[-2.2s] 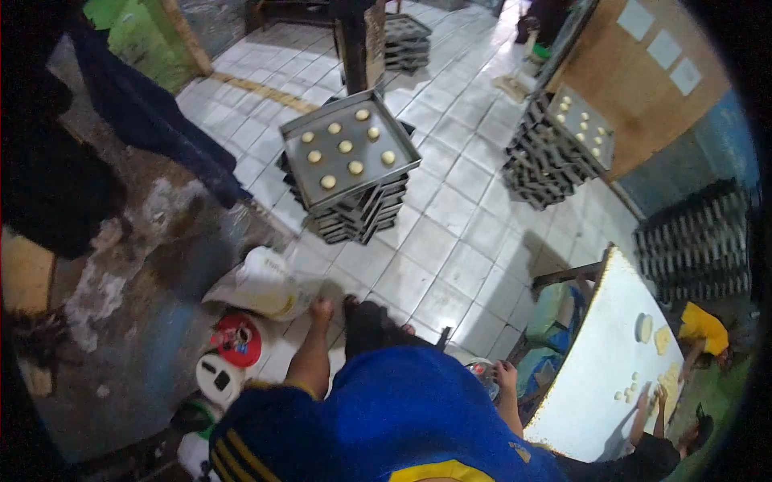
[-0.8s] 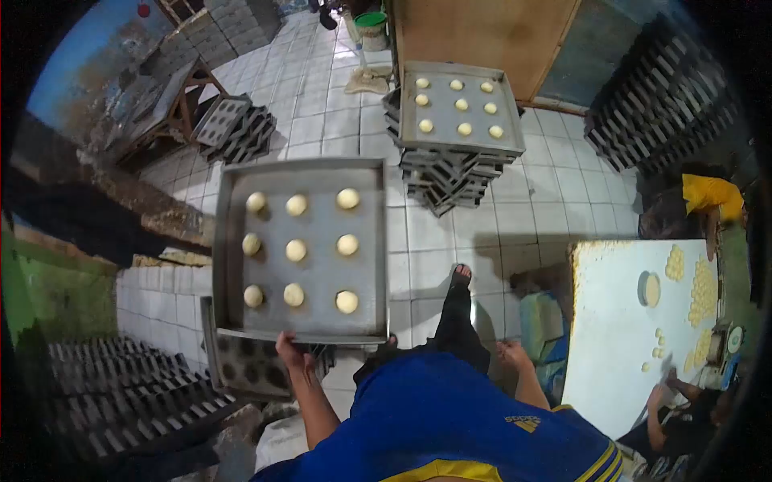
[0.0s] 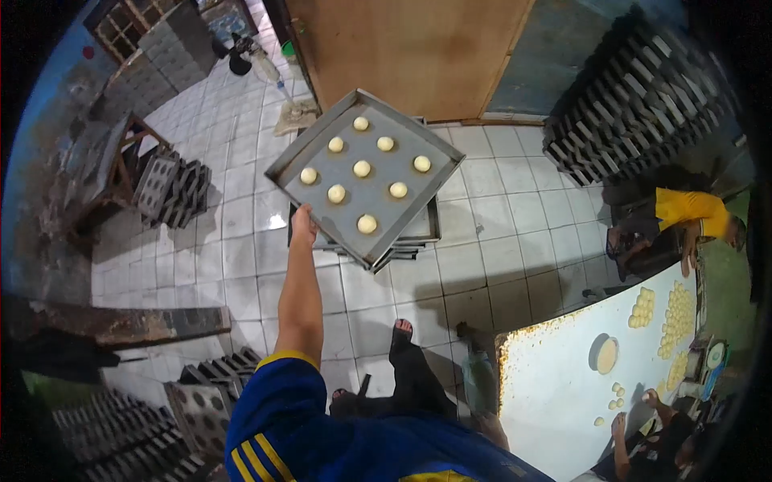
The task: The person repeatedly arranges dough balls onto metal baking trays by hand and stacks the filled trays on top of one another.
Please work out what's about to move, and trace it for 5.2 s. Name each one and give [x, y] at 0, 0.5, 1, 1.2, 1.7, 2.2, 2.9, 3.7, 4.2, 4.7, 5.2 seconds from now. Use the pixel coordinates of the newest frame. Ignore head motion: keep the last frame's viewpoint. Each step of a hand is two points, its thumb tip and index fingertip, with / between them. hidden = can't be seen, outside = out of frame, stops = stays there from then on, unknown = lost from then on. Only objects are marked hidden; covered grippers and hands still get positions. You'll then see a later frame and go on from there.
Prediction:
baking tray with dark burn spots: [203, 416] [203, 416] [215, 420] [207, 424] [236, 373] [531, 430] [533, 425] stops
dough ball: hidden hidden hidden hidden hidden [598, 414] [598, 414] [611, 411] [591, 400] [569, 387] [569, 387]
dough ball: hidden hidden hidden hidden hidden [592, 423] [592, 423] [601, 423] [586, 420] [569, 415] [569, 415]
left hand: [310, 207]/[310, 206] [233, 415]/[240, 409] [242, 445]/[247, 440] [228, 451]/[229, 447] [239, 465]/[243, 457] [480, 462]/[486, 454] [544, 443]/[539, 438] [611, 414]/[612, 412] [571, 398]/[583, 394] [618, 394]/[624, 391] [608, 398]/[613, 393]
right hand: [476, 412]/[475, 415] [438, 411]/[439, 407] [385, 474]/[394, 467] [378, 475]/[388, 466] outside/[413, 476] outside [570, 463]/[574, 462] [603, 424]/[606, 420] [571, 415]/[582, 408] [617, 400]/[621, 400] [605, 413]/[608, 409]

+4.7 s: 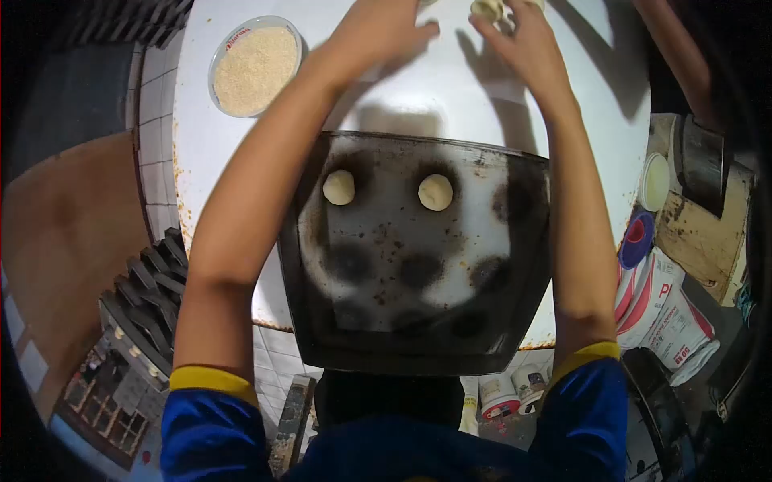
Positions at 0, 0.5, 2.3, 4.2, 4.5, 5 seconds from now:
dough ball: [486, 8] hidden [425, 280] stops
left hand: [434, 20]/outside [388, 100]/[396, 57] [514, 43]/[523, 15] unknown
right hand: [479, 20]/outside [497, 92]/[496, 66] [569, 91]/[571, 71] unknown

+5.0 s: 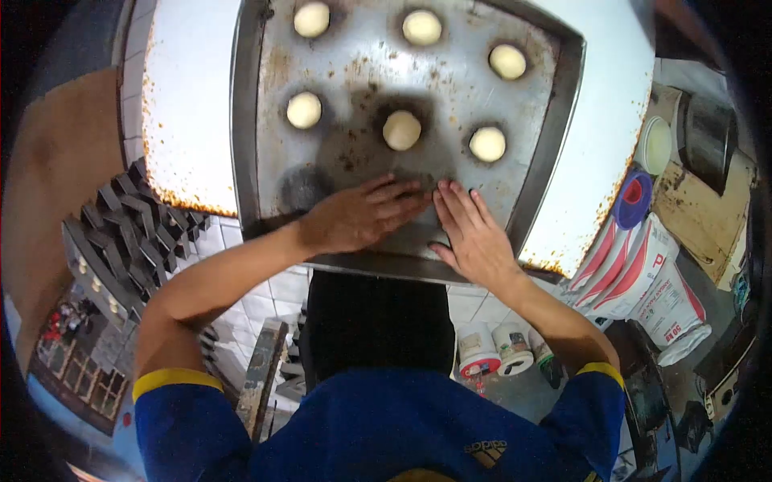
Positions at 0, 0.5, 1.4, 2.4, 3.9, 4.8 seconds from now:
baking tray with dark burn spots: [404, 123] [404, 123] [404, 123] [417, 139] [101, 294] [95, 295]
dough ball: [381, 185] [376, 181] [111, 314] stops
dough ball: hidden hidden [295, 210] [123, 333] stops
left hand: [384, 235]/[423, 206] [400, 198]/[426, 159] [340, 310]/[334, 288] [260, 253]/[235, 223] [131, 346]/[126, 343] [340, 400]/[350, 391]
right hand: [436, 246]/[441, 195] outside [304, 219]/[282, 193] [505, 274]/[541, 247] [82, 279]/[75, 265] [249, 309]/[258, 296]

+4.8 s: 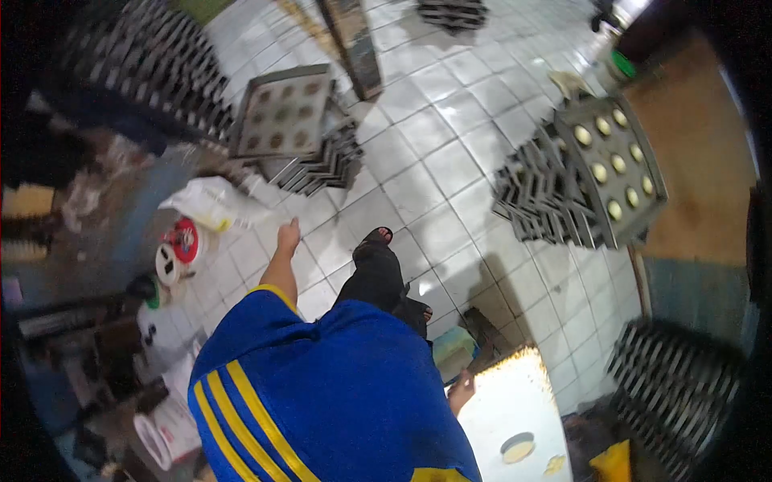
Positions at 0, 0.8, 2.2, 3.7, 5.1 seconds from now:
baking tray with faint brown spots: [283, 114] [280, 110] [437, 430] [446, 420] [446, 420]
dough ball: hidden hidden [457, 481] [494, 453] [492, 429]
dough ball: hidden hidden outside [469, 466] [467, 444]
left hand: [298, 216]/[298, 228] [274, 146]/[278, 144] [480, 406]/[484, 402] [491, 457]/[492, 462] [497, 474]/[497, 480]
right hand: [467, 370]/[463, 371] [371, 328]/[371, 333] [393, 463]/[388, 456] [467, 469]/[476, 471] outside

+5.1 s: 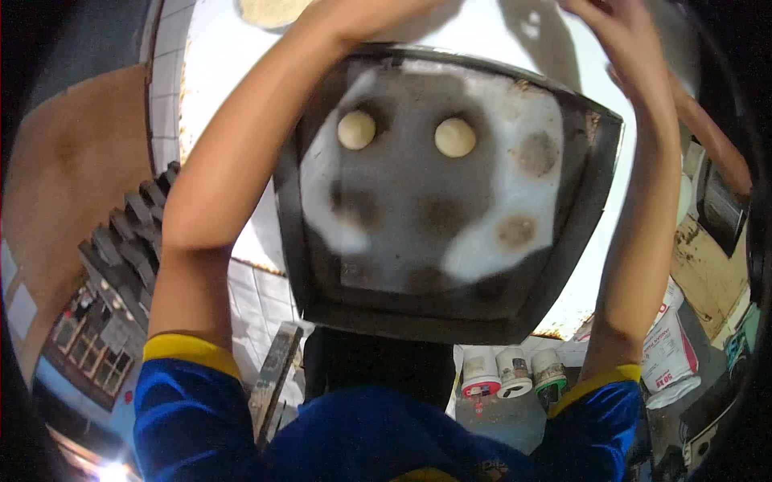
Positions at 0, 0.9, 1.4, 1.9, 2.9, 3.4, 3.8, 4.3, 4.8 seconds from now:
dough ball: hidden [626, 38] [611, 28] [638, 136] [511, 238] stops
left hand: outside [372, 233]/[375, 180] outside [637, 83]/[652, 73] [595, 77]/[628, 64] unknown
right hand: [558, 30]/[553, 3] [433, 254]/[427, 190] [603, 30]/[619, 16] [623, 187]/[636, 151] [608, 192]/[608, 166] unknown

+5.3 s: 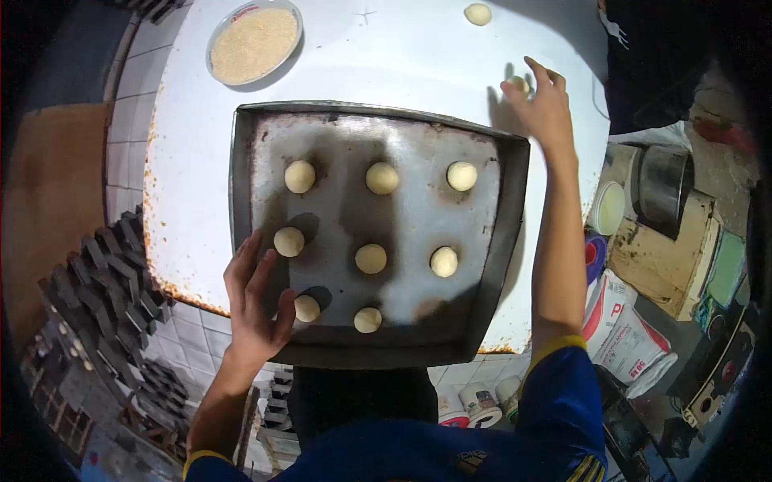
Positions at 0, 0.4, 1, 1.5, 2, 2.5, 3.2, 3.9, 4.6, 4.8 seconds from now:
baking tray with faint brown spots: [375, 235] [375, 235] [375, 235] [376, 257] [349, 280] [129, 374] [78, 371] stops
dough ball: [519, 86] [545, 87] [481, 225] [433, 305] [433, 305] [433, 305] [433, 305] [433, 305] hidden hidden
left hand: [282, 293]/[272, 252] [296, 320]/[300, 296] [328, 361]/[338, 343] [266, 344]/[244, 311] [242, 398]/[227, 359] [178, 464]/[159, 444] [112, 411]/[112, 413] [231, 448]/[236, 443] [338, 451]/[350, 446] [340, 442]/[343, 435]
right hand: [509, 85]/[530, 61] [533, 99]/[536, 85] [419, 340]/[409, 312] [469, 344]/[498, 312] [458, 377]/[470, 349] [167, 436]/[153, 400] [120, 454]/[111, 416] [242, 409]/[253, 380] [315, 443]/[315, 431] [332, 460]/[336, 447]

